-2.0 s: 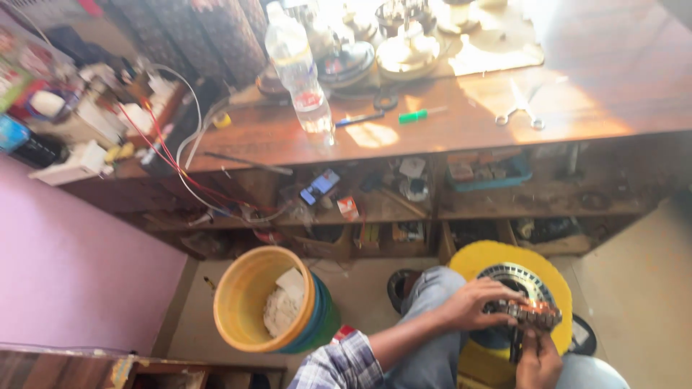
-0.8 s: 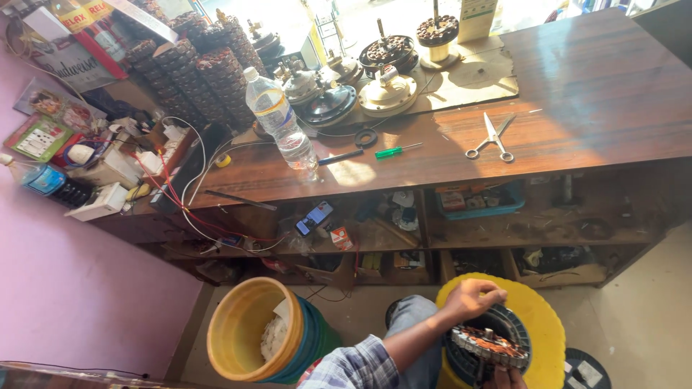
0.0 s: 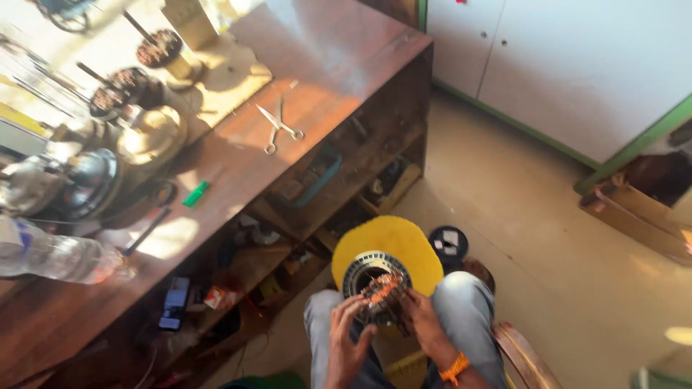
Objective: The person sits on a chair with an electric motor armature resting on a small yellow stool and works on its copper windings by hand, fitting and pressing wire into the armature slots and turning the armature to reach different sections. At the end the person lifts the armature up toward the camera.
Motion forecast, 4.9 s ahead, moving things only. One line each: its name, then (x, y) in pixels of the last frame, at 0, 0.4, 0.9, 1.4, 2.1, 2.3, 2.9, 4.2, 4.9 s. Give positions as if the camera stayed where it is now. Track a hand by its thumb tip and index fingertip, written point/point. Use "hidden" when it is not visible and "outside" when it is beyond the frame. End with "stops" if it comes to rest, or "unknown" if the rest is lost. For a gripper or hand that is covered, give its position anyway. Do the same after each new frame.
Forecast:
thin wire-guiding stick: hidden hidden hidden hidden hidden hidden (420, 305) (384, 261) (390, 259)
left hand: (371, 327)/(360, 303) (378, 316)/(380, 292) (366, 297)/(374, 275) (369, 299)/(372, 277) (361, 312)/(360, 287) (378, 311)/(367, 287) (385, 302)/(375, 283) (379, 297)/(369, 284) (381, 298)/(368, 286)
right hand: (401, 292)/(391, 290) (408, 300)/(401, 309) (399, 305)/(396, 313) (393, 328)/(396, 326) (381, 322)/(380, 327) (396, 328)/(392, 324) (411, 309)/(414, 304) (375, 267)/(380, 260) (383, 262)/(384, 257)

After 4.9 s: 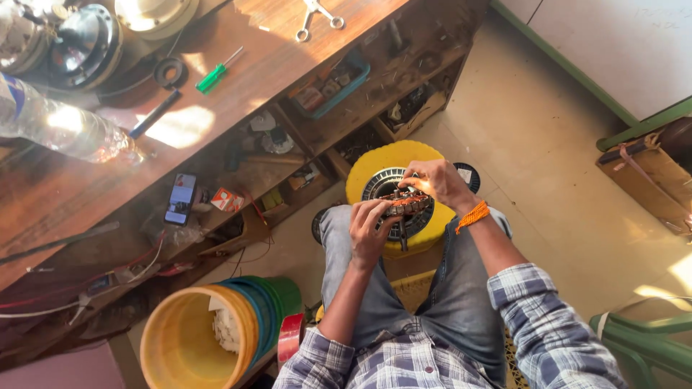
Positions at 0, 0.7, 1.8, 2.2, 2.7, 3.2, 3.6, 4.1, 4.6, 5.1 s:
thin wire-guiding stick: (412, 179) (406, 198) (441, 214) (409, 180) (415, 188) (408, 205) (414, 235) (437, 235) (426, 207) (417, 179)
left hand: (398, 216)/(388, 202) (390, 197)/(393, 195) (409, 219)/(405, 196) (407, 210)/(401, 192) (398, 198)/(402, 193) (392, 200)/(394, 197) (389, 200)/(395, 193) (394, 221)/(390, 198) (403, 217)/(392, 199) (406, 217)/(393, 198)
right hand: (405, 182)/(406, 177) (402, 197)/(404, 193) (437, 213)/(437, 209) (401, 178)/(409, 177) (409, 186)/(414, 184) (402, 204)/(404, 201) (403, 229)/(405, 232) (426, 231)/(425, 231) (418, 205)/(422, 202) (406, 180)/(409, 177)

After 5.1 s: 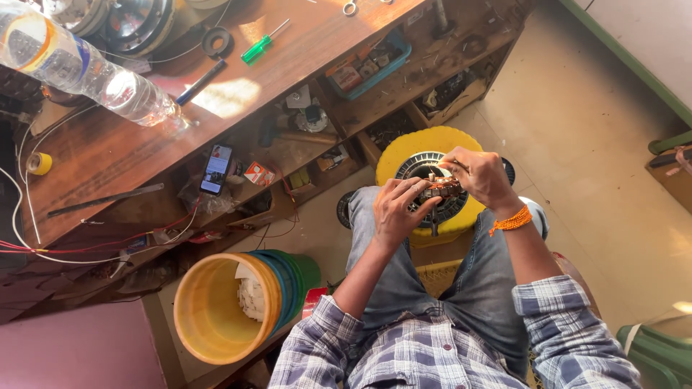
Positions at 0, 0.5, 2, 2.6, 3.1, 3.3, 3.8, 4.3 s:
thin wire-guiding stick: (453, 163) hidden (472, 188) (451, 169) (442, 215) (452, 222) (474, 189) (455, 159)
left hand: (438, 200)/(426, 181) (436, 177)/(442, 173) (442, 201)/(430, 182) (442, 176)/(444, 172) (426, 187)/(431, 182) (426, 186)/(431, 182) (443, 201)/(430, 185) (447, 196)/(432, 184)
right hand: (441, 163)/(445, 160) (438, 168)/(445, 162) (462, 184)/(466, 182) (448, 164)/(450, 162) (429, 208)/(432, 207) (442, 216)/(445, 217) (462, 184)/(464, 180) (447, 157)/(446, 155)

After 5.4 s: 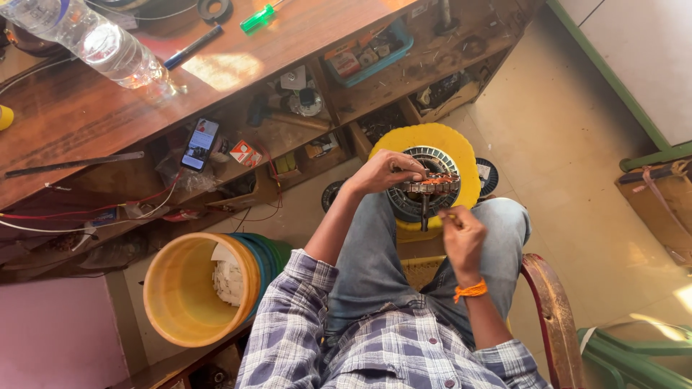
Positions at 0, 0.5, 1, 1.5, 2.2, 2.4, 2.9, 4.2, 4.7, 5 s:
thin wire-guiding stick: (452, 219) (457, 173) (442, 152) (438, 177) (431, 215) (431, 215) (452, 229) (452, 183) (439, 217) (480, 210)
left hand: (421, 179)/(427, 171) (432, 194)/(424, 176) (438, 172)/(427, 172) (418, 178)/(428, 171) (419, 184)/(426, 178) (418, 184)/(425, 178) (421, 193)/(426, 176) (428, 177)/(432, 171) (423, 179)/(429, 173) (436, 202)/(432, 178)
right hand: (443, 210)/(443, 211) (450, 168)/(450, 165) (435, 152)/(438, 146) (433, 187)/(435, 184) (417, 208)/(419, 204) (414, 207)/(417, 204) (441, 221)/(443, 222) (439, 180)/(443, 177) (424, 210)/(428, 214) (463, 202)/(466, 201)

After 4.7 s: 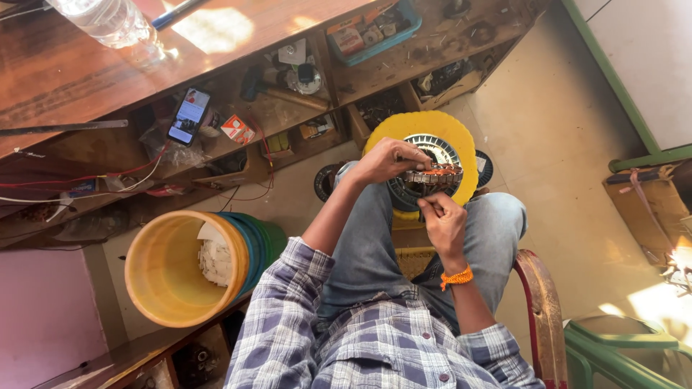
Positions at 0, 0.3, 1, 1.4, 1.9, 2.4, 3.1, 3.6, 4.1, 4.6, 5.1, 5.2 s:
thin wire-guiding stick: (435, 207) (477, 203) hidden hidden (431, 209) (484, 197) (452, 158) (436, 193) (436, 194) (431, 192) (449, 215) (463, 216)
left hand: (422, 169)/(428, 163) (434, 193)/(432, 168) (440, 170)/(430, 160) (420, 166)/(429, 161) (422, 171)/(429, 164) (438, 189)/(437, 168) (443, 165)/(445, 155) (417, 172)/(425, 165) (421, 167)/(430, 161) (418, 169)/(425, 163) (419, 193)/(424, 171) (425, 199)/(428, 173)
right hand: (420, 200)/(424, 204) (460, 195)/(464, 194) (440, 155)/(440, 151) (435, 172)/(440, 170) (417, 202)/(420, 203) (471, 187)/(474, 186) (440, 153)/(450, 154) (424, 186)/(429, 187) (420, 185)/(427, 184) (419, 186)/(421, 184) (440, 204)/(442, 206) (451, 207)/(453, 206)

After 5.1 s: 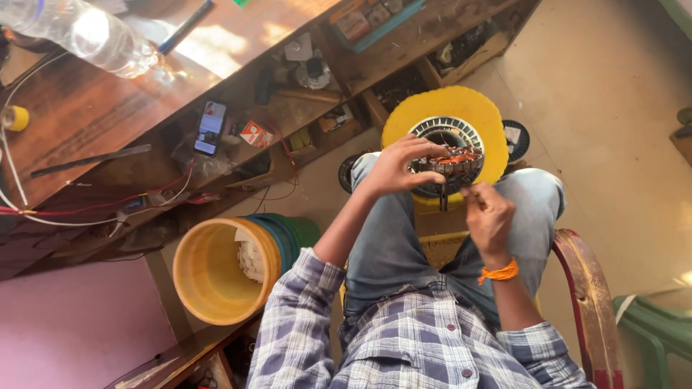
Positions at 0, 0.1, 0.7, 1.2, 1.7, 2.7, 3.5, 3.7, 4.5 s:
thin wire-guiding stick: (476, 198) (490, 197) (483, 164) (477, 135) (479, 172) (500, 180) (504, 174) (469, 152) (475, 137)
left hand: (439, 179)/(443, 154) (446, 184)/(447, 157) (448, 177)/(446, 151) (457, 143)/(463, 133) (438, 148)/(447, 139) (463, 178)/(455, 153) (451, 178)/(454, 154) (454, 177)/(457, 152) (457, 141)/(462, 133)
right hand: (464, 188)/(467, 188) (477, 189)/(479, 188) (453, 146)/(457, 143) (462, 138)/(468, 133) (460, 169)/(461, 161) (487, 172)/(489, 170) (491, 170)/(493, 168) (467, 147)/(470, 143) (461, 136)/(467, 135)

